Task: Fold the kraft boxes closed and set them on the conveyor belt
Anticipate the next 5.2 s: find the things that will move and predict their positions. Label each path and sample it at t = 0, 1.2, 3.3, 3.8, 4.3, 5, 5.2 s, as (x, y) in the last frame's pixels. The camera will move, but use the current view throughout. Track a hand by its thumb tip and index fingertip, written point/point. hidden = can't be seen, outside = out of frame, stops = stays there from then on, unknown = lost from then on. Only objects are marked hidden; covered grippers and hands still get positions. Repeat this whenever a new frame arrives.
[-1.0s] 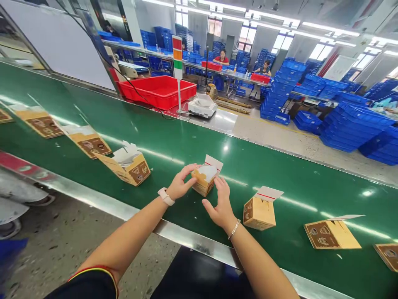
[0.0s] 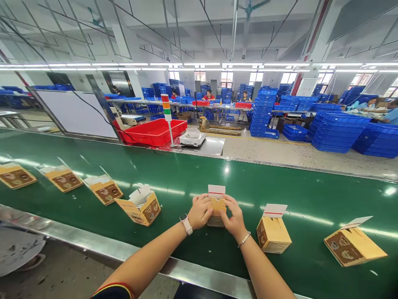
kraft box: (216, 208) (273, 234) outside stops
kraft box: (143, 208) (143, 208) (240, 244) (245, 246) (263, 248) (285, 244) (347, 248)
left hand: (212, 209)/(218, 208) (253, 222)/(242, 208) (221, 276)/(223, 245) (232, 261)/(241, 245) (245, 246)/(245, 229) (272, 256)/(280, 243) (229, 251)/(224, 237)
right hand: (217, 212)/(215, 205) (260, 227)/(260, 214) (223, 276)/(230, 233) (224, 267)/(232, 254) (248, 242)/(257, 247) (290, 232)/(292, 225) (321, 262)/(331, 255)

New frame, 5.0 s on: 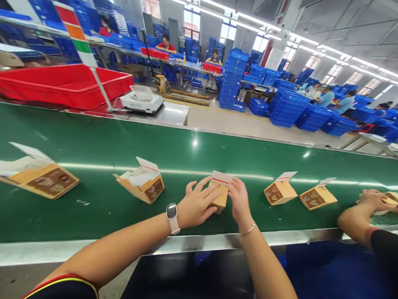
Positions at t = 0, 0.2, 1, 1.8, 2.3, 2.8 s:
kraft box: (218, 195) (248, 190) stops
kraft box: (144, 184) (144, 184) (178, 185) (196, 191) (192, 183) (192, 183)
kraft box: (45, 179) (45, 179) (45, 179) (45, 179) (109, 175) (124, 176)
left hand: (211, 205)/(219, 195) (158, 210)/(147, 199) (177, 196)/(183, 190) (199, 188)/(198, 180) (105, 177)/(93, 166) (130, 176)/(138, 181)
right hand: (229, 186)/(233, 181) (240, 203)/(247, 197) (176, 196)/(175, 196) (201, 186)/(205, 177) (147, 219)/(143, 197) (133, 184)/(132, 183)

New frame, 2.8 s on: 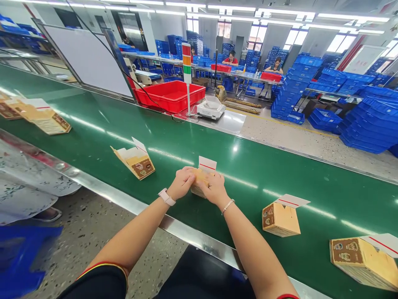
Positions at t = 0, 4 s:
kraft box: (202, 180) outside

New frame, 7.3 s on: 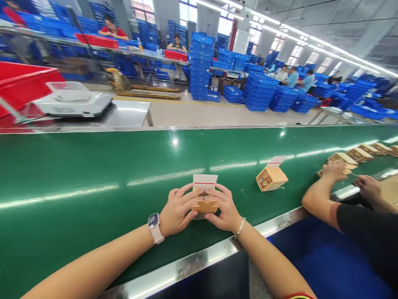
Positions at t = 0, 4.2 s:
kraft box: (204, 203) (284, 182)
left hand: (195, 211)/(203, 201) (139, 224)/(143, 222)
right hand: (204, 217)/(202, 201) (182, 205)/(182, 209)

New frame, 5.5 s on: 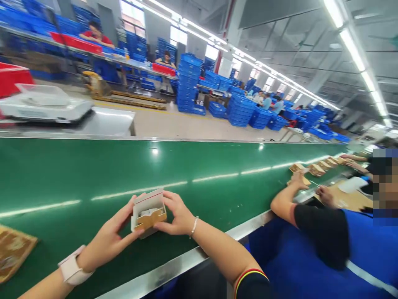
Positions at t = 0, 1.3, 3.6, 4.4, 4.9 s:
kraft box: (149, 216) (193, 205) (254, 193) stops
kraft box: (14, 253) (14, 253) (156, 220) (197, 201) (206, 202)
left hand: (139, 228)/(139, 199) (190, 200)/(183, 192) unknown
right hand: (147, 234)/(152, 199) (192, 205)/(198, 194) (143, 251)/(163, 203) (196, 198)/(199, 193) (204, 197)/(207, 190)

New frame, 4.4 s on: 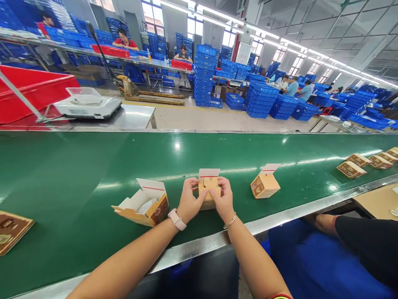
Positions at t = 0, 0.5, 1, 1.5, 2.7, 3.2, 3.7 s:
kraft box: (209, 191) (219, 193) (257, 181) stops
kraft box: (146, 208) (146, 208) (146, 208) (194, 195) (221, 193) stops
kraft box: (11, 231) (11, 231) (11, 231) (11, 231) (11, 231) (122, 201) (135, 196)
left hand: (204, 189)/(201, 183) (218, 189)/(215, 181) (161, 213)/(156, 192) (186, 203)/(193, 202) (150, 228)/(157, 219) (116, 218)/(119, 196) (149, 207)/(157, 204)
right hand: (209, 189)/(213, 184) (218, 189)/(221, 181) (187, 224)/(192, 198) (196, 209)/(193, 208) (257, 205)/(258, 202) (145, 224)/(148, 193) (143, 211)/(147, 206)

